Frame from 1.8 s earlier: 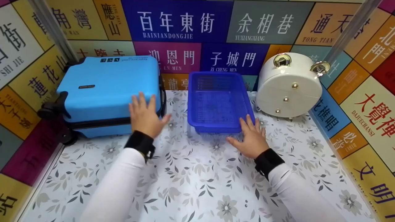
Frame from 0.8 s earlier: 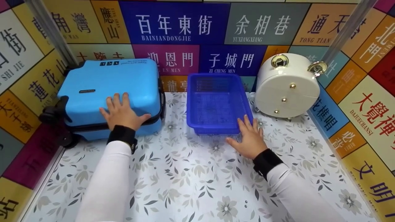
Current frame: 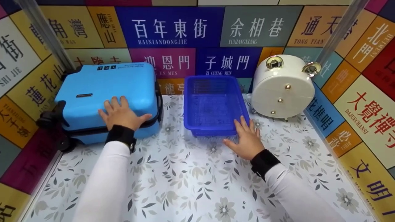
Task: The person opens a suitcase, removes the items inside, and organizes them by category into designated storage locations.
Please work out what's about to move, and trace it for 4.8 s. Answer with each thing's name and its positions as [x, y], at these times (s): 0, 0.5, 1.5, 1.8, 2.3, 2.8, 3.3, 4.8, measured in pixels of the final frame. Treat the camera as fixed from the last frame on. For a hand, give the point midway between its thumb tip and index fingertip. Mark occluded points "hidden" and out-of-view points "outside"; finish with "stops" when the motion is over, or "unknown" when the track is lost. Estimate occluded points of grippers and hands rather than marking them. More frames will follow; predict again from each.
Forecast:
blue hard-shell suitcase: [107, 101] [107, 101] [107, 101] [107, 102] [107, 102] [106, 102] [110, 105] [121, 113]
left hand: [141, 102] [150, 94] [148, 100] [147, 101] [147, 103] [146, 103] [149, 110] [139, 131]

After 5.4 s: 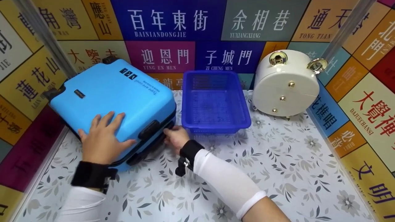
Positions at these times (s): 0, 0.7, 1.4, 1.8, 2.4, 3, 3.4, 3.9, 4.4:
blue hard-shell suitcase: [113, 110] [112, 111] [107, 114] [104, 115] [110, 112] [117, 111] [125, 110] [136, 110] [137, 109]
left hand: [135, 124] [155, 114] [136, 128] [133, 128] [145, 121] [132, 125] [147, 123] [142, 126] [142, 129]
right hand: [172, 126] [175, 127] [173, 120] [168, 120] [169, 135] [186, 128] [180, 138] [191, 132] [181, 144]

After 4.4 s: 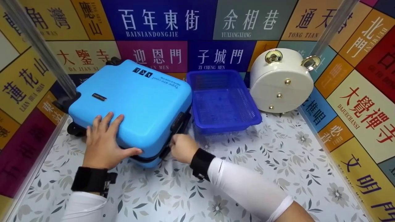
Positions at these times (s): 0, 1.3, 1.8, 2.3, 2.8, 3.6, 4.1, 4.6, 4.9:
left hand: [136, 129] [88, 119] [91, 120] [100, 120] [108, 124] [118, 127] [125, 129] stops
right hand: [176, 143] [178, 134] [179, 141] [184, 140] [181, 135] [177, 128] [172, 130] [181, 120] [182, 120]

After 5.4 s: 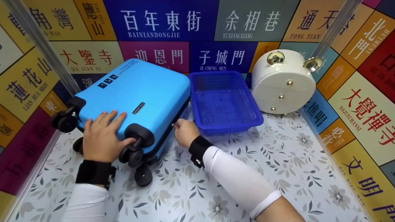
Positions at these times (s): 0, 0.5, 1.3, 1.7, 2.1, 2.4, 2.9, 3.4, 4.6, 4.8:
blue hard-shell suitcase: [133, 108] [133, 108] [129, 105] [133, 104] [137, 104] [136, 105] [134, 106] [126, 110] [121, 109] [121, 108]
left hand: [135, 123] [125, 119] [112, 115] [119, 116] [123, 124] [129, 127] [129, 131] [137, 140] [141, 126] [142, 124]
right hand: [179, 124] [184, 125] [181, 136] [178, 135] [186, 127] [184, 128] [172, 133] [173, 133] [177, 129] [176, 129]

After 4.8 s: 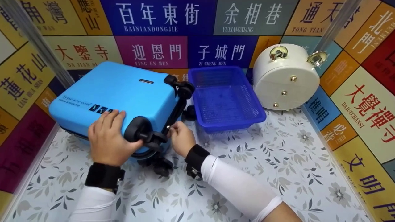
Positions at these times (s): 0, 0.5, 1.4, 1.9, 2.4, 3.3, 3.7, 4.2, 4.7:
blue hard-shell suitcase: [117, 105] [117, 105] [117, 105] [118, 104] [118, 104] [117, 104] [109, 103] [110, 104] [115, 105]
left hand: [139, 122] [148, 115] [142, 111] [144, 108] [147, 107] [171, 122] [146, 132] [125, 139] [122, 140]
right hand: [175, 126] [173, 137] [181, 131] [165, 141] [159, 143] [207, 124] [209, 117] [193, 99] [182, 99]

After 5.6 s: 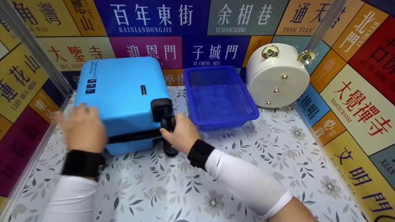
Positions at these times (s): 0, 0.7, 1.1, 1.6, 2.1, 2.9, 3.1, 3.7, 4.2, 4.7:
blue hard-shell suitcase: [122, 101] [123, 101] [131, 104] [135, 103] [131, 99] [130, 96] [128, 95] [116, 98] [113, 102] [116, 107]
left hand: [109, 117] [176, 110] [180, 116] [184, 117] [172, 97] [101, 68] [86, 66] [61, 87] [35, 111] [44, 130]
right hand: [171, 125] [188, 126] [190, 134] [188, 139] [181, 136] [186, 137] [188, 136] [189, 136] [193, 137] [197, 135]

